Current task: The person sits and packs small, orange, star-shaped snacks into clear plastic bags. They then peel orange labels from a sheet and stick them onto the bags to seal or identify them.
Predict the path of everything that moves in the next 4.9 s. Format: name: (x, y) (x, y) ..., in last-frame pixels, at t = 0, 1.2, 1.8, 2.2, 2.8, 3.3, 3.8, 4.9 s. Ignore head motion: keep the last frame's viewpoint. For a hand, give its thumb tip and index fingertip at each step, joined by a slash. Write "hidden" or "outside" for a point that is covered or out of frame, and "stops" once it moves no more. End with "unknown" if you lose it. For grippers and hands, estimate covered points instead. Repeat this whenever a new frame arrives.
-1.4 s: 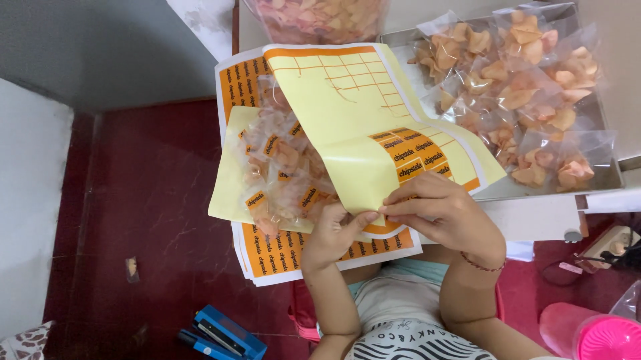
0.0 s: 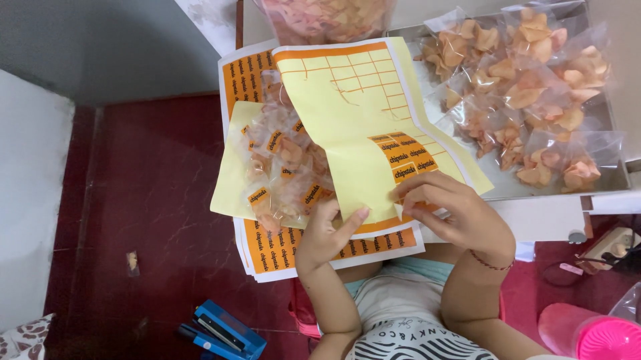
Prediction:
small clear bag of snacks: hidden (344, 170) (373, 191) (384, 194) (384, 195) (383, 196) (384, 194) (389, 191)
orange printed label: (403, 209) (421, 179) (406, 196) (396, 209) (396, 199) (397, 189) (388, 195) (386, 185)
left hand: (368, 207)/(369, 222) (363, 208)/(351, 184) (377, 215)/(351, 165) (377, 199)/(383, 179) (374, 200)/(378, 184) (367, 194)/(379, 178) (373, 186)/(379, 186) (371, 188)/(382, 169)
right hand: (403, 210)/(400, 212) (427, 182)/(429, 170) (415, 199)/(439, 169) (406, 207)/(418, 187) (408, 201)/(418, 193) (412, 193)/(417, 187) (403, 198)/(410, 189) (395, 183)/(404, 174)

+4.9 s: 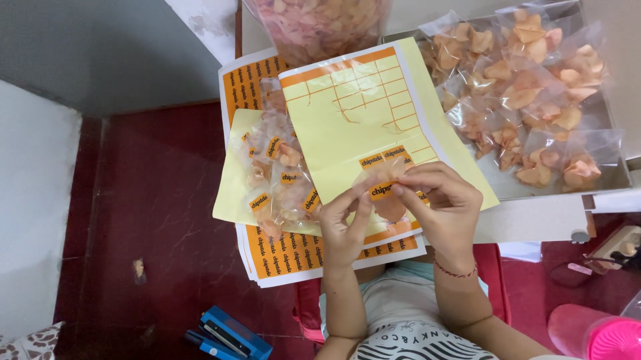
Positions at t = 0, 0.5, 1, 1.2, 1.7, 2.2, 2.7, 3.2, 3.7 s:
left hand: (368, 192)/(378, 173) (362, 196)/(380, 203) (363, 194)/(378, 210) (369, 195)/(386, 190) (374, 195)/(380, 187) (367, 193)/(377, 186) (360, 197)/(374, 180) (372, 193)/(376, 178) (361, 195)/(372, 182)
right hand: (392, 187)/(401, 177) (393, 183)/(398, 174) (388, 187)/(397, 172) (387, 186)/(400, 164) (382, 197)/(388, 166) (392, 180)/(383, 172) (395, 170)/(378, 165) (383, 176)/(375, 173) (385, 175)/(371, 177)

